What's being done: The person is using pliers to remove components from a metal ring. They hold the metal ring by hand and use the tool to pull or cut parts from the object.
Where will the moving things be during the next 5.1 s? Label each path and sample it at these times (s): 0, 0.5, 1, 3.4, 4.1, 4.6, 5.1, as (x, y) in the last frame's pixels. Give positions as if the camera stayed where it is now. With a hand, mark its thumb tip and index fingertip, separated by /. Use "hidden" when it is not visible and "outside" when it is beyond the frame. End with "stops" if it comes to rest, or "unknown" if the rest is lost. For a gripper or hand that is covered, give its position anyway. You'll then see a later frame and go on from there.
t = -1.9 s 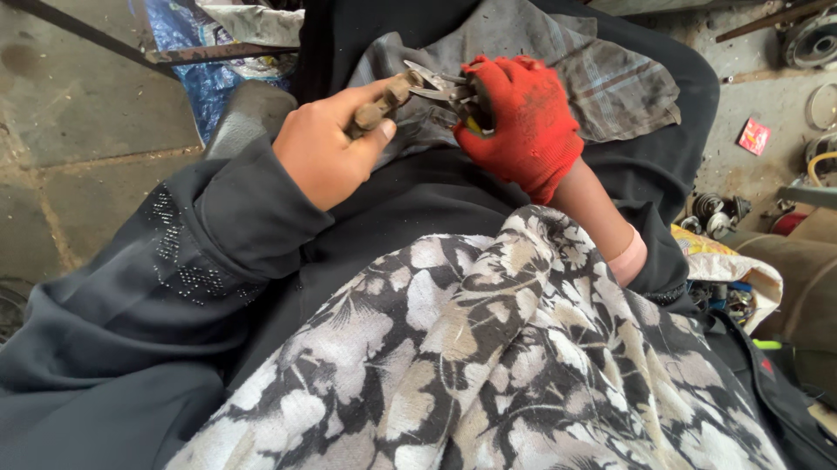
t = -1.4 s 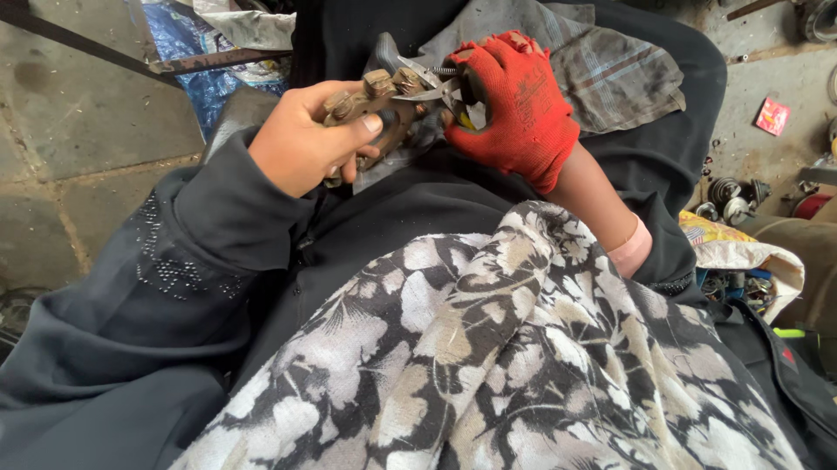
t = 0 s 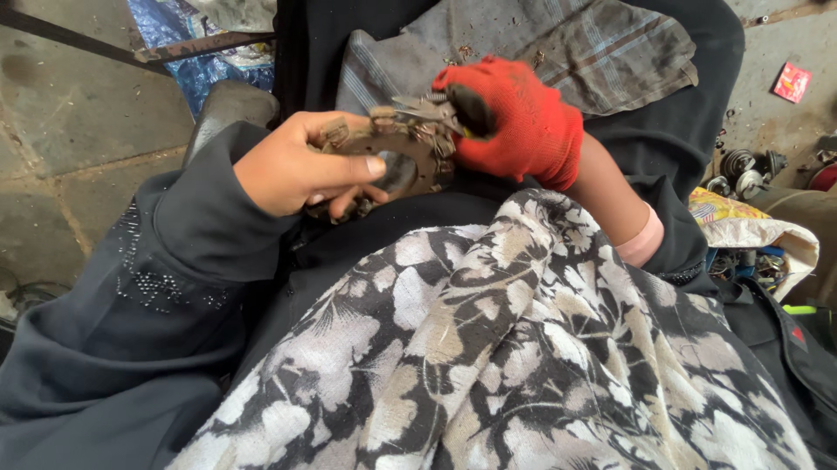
toothed metal stator ring: (386, 159) (374, 142) (384, 149) (305, 45) (531, 42) (579, 28) (574, 43)
green-handled screwdriver: hidden hidden hidden hidden outside (690, 87) (653, 45)
left hand: (374, 153)/(378, 155) (373, 133)/(379, 132) (387, 154)/(401, 145) (288, 71)/(313, 51) (532, 83)/(600, 21) (574, 41)/outside (564, 53)/(573, 17)
right hand: (457, 143)/(443, 88) (456, 124)/(459, 75) (464, 133)/(460, 77) unknown

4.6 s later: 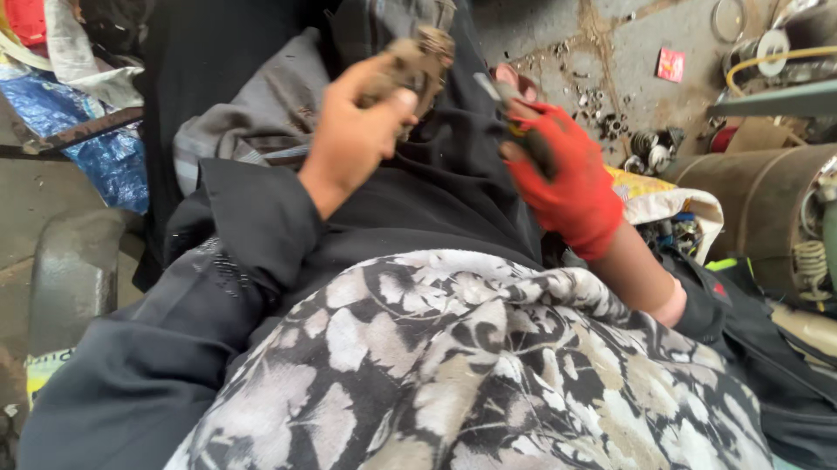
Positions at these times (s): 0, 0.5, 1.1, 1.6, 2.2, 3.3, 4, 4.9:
toothed metal stator ring: (412, 78) (414, 90) (412, 83) (407, 79) (396, 87) (510, 95) (461, 123) (138, 94)
green-handled screwdriver: (513, 117) (475, 89) (471, 81) (460, 68) (543, 59) hidden hidden outside
left hand: (408, 92)/(413, 50) (404, 103)/(410, 66) (410, 103)/(414, 66) (404, 100)/(406, 57) (364, 89)/(327, 129) (442, 160)/(474, 94) (425, 141)/(439, 158) (70, 69)/(115, 79)
right hand: (509, 153)/(512, 110) (485, 129)/(475, 94) (484, 124)/(472, 98) (467, 109)/(458, 83) (513, 110)/(516, 26) (577, 113)/(537, 86) (501, 162)/(476, 109) (476, 61)/outside

